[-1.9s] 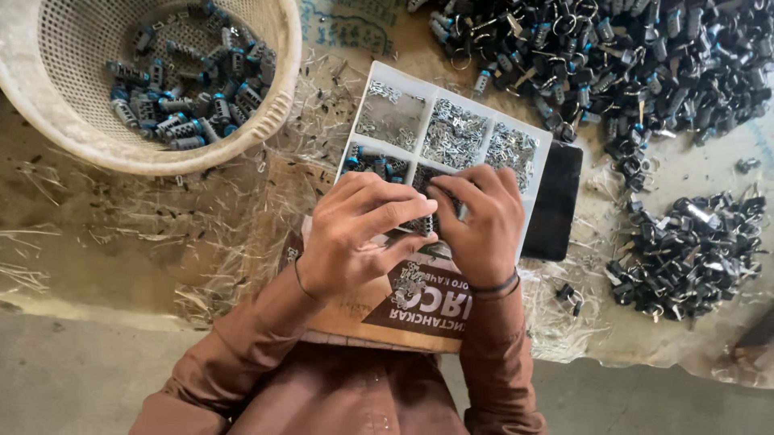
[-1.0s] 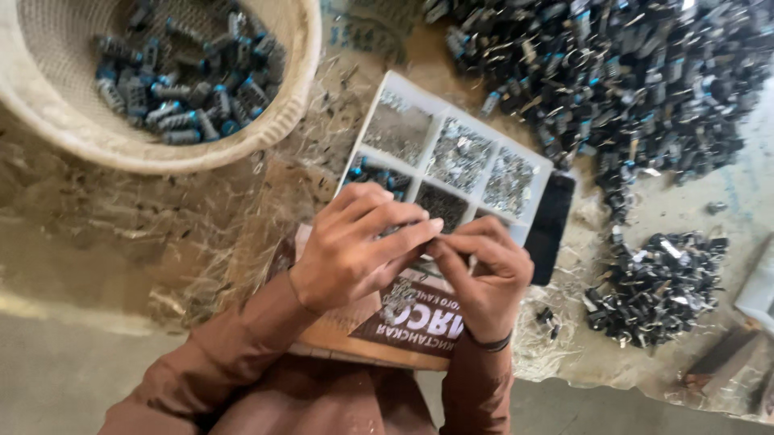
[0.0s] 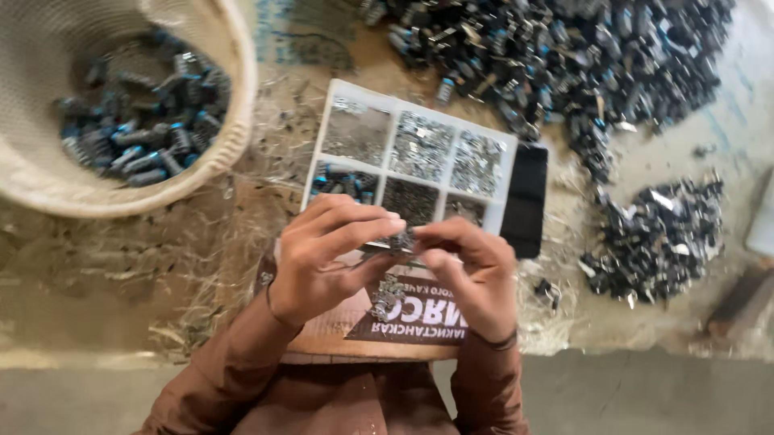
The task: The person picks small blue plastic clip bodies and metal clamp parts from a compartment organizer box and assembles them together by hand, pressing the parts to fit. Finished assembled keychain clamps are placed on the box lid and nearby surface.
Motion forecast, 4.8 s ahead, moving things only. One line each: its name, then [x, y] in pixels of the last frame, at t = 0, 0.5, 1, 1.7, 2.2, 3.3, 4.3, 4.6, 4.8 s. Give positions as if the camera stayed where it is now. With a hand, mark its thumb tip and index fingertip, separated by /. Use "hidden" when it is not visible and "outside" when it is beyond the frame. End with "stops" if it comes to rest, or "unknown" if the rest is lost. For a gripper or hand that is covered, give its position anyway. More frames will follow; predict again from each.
grey lock cylinder with blue cap: [400, 240] [401, 262] [402, 261] [402, 262] [406, 262] [415, 345] [425, 367] [422, 391] [383, 349]
left hand: [391, 257]/[394, 224] [396, 276]/[404, 246] [399, 280]/[405, 248] [400, 276]/[407, 248] [405, 271]/[411, 247] [420, 356]/[427, 332] [430, 378]/[430, 350] [420, 392]/[428, 370] [388, 364]/[383, 329]
right hand: [423, 249]/[421, 229] [412, 266]/[411, 247] [413, 265]/[412, 242] [414, 263]/[412, 243] [418, 263]/[417, 253] [424, 343]/[421, 331] [467, 381]/[458, 370] [439, 392]/[447, 375] [429, 361]/[456, 339]

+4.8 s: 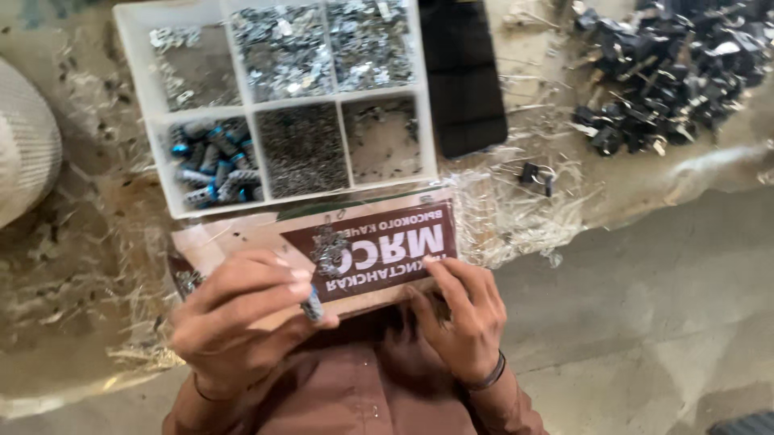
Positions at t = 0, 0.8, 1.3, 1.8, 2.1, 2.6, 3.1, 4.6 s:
grey lock cylinder with blue cap: [312, 306] [366, 312] [371, 307] [375, 316] [373, 311] [357, 306] [368, 306] [310, 295]
left hand: [330, 318]/[299, 286] [371, 325]/[361, 292] [371, 321]/[360, 283] [374, 328]/[367, 295] [371, 321]/[369, 287] [363, 322]/[350, 285] [374, 320]/[364, 286] [319, 312]/[297, 272]
right hand: [411, 288]/[430, 257] [431, 309]/[430, 308] [409, 299]/[414, 291] [397, 300]/[398, 301] [396, 299]/[392, 296] [403, 256]/[438, 213] [402, 316]/[397, 293] [388, 306]/[382, 273]

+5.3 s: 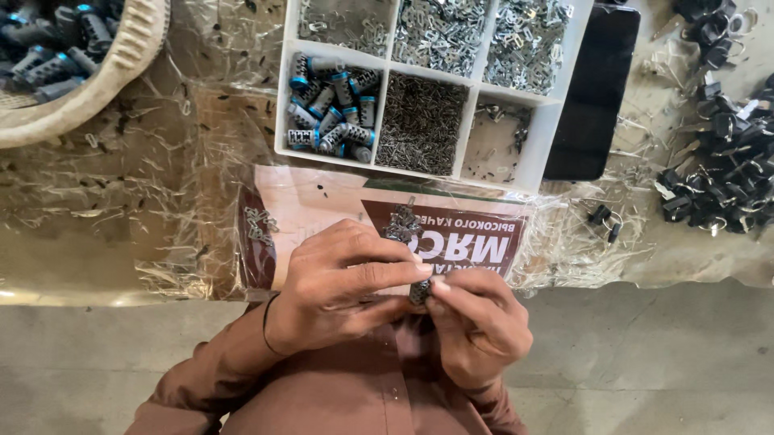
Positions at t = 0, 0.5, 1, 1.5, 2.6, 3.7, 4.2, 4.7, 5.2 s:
grey lock cylinder with blue cap: [420, 289] [420, 290] [416, 312] [202, 259] [351, 289] [265, 244] [277, 249] [287, 246] [279, 252]
left hand: [409, 302]/[418, 266] [402, 301]/[420, 267] [408, 316]/[421, 291] [228, 275]/[175, 242] [346, 299]/[336, 267] [279, 260]/[245, 226] [294, 263]/[263, 231] [304, 262]/[273, 227] [296, 266]/[264, 232]
right hand: [429, 294]/[442, 281] [424, 290]/[436, 286] [429, 322]/[426, 294] [318, 289]/[320, 251] [396, 279]/[394, 275] [317, 282]/[299, 260] [470, 32]/outside [404, 39]/outside outside

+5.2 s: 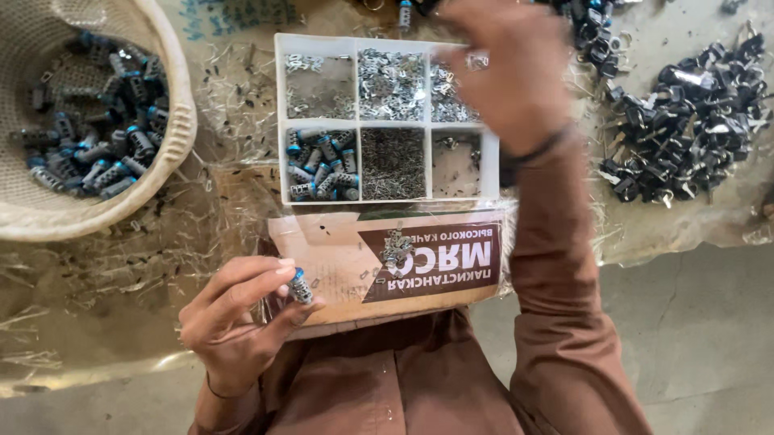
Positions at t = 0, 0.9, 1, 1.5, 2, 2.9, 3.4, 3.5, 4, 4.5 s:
grey lock cylinder with blue cap: [300, 286] [321, 265] [324, 264] [332, 274] [348, 277] [381, 292] [416, 308] [422, 307] [420, 319] [422, 315]
pinch of small metal wafers: hidden [452, 73] [454, 77] [491, 182] [468, 230] [475, 239] stops
left hand: [315, 298]/[286, 270] [333, 280]/[309, 249] [338, 280]/[314, 249] [344, 292]/[321, 256] [361, 293]/[341, 260] [385, 308]/[376, 275] [417, 325]/[416, 290] [417, 322]/[419, 289] [414, 334]/[415, 301] [416, 330]/[420, 298]
right hand: [434, 61]/[442, 26] [451, 78]/[450, 57] [450, 83]/[450, 52] [492, 187]/[491, 174] [470, 244]/[467, 223] [433, 314]/[467, 271] [453, 301]/[466, 299] [446, 308]/[461, 306] [431, 316]/[443, 315] [434, 312]/[450, 311]

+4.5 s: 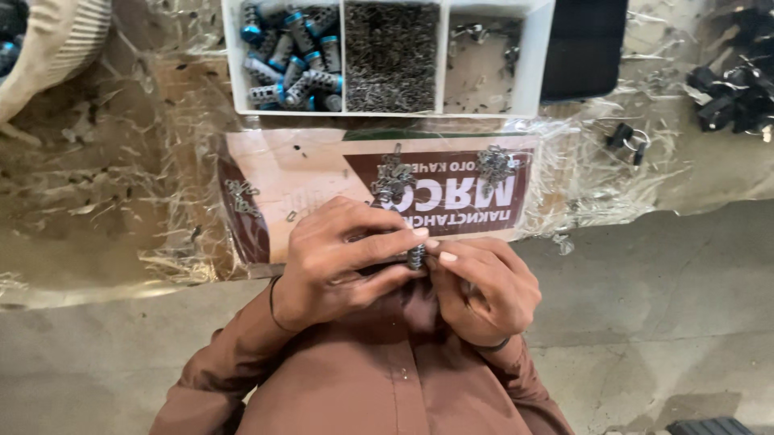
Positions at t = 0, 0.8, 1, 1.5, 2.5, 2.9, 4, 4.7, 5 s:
grey lock cylinder with blue cap: [416, 254] [418, 268] [418, 264] [428, 261] [393, 252] [324, 228] [416, 252] [415, 248] [411, 245]
left hand: [409, 269]/[415, 234] [413, 282]/[420, 247] [413, 278]/[417, 244] [419, 274]/[430, 240] [393, 268]/[385, 234] [338, 243]/[307, 207] [411, 267]/[412, 229] [403, 262]/[414, 228] [398, 250]/[415, 226]
right hand: [433, 250]/[452, 251] [445, 269]/[450, 246] [455, 272]/[453, 252] [448, 265]/[444, 250] [425, 265]/[436, 249] [393, 257]/[414, 220] [438, 253]/[444, 257] [432, 248]/[434, 247] [435, 255]/[424, 247]

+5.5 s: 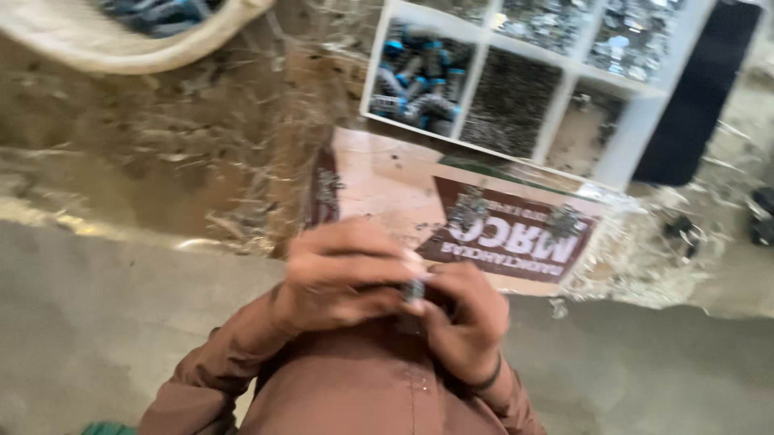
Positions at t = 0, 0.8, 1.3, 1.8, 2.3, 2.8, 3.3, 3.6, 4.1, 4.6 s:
grey lock cylinder with blue cap: [414, 288] [424, 283] [442, 281] [454, 287] [455, 270] [454, 266] [454, 268] [466, 271] [484, 255] [510, 261]
black-headed keys on a ring: [682, 234] [682, 234] [682, 234] [682, 234] [682, 234] [682, 234] [682, 234] [682, 234] [682, 234] [546, 277]
left hand: [408, 296]/[411, 269] [417, 295]/[422, 261] [436, 293]/[447, 259] [444, 302]/[461, 272] [442, 286]/[459, 259] [430, 275]/[450, 262] [433, 276]/[459, 261] [449, 278]/[471, 262] [464, 257]/[485, 244] [483, 265]/[511, 248]
right hand: [418, 292]/[427, 272] [475, 316]/[469, 304] [445, 293]/[459, 278] [461, 294]/[477, 274] [459, 279]/[465, 256] [454, 278]/[467, 254] [449, 280]/[460, 258] [460, 286]/[471, 264] [668, 234]/[693, 229] [532, 285]/[555, 269]

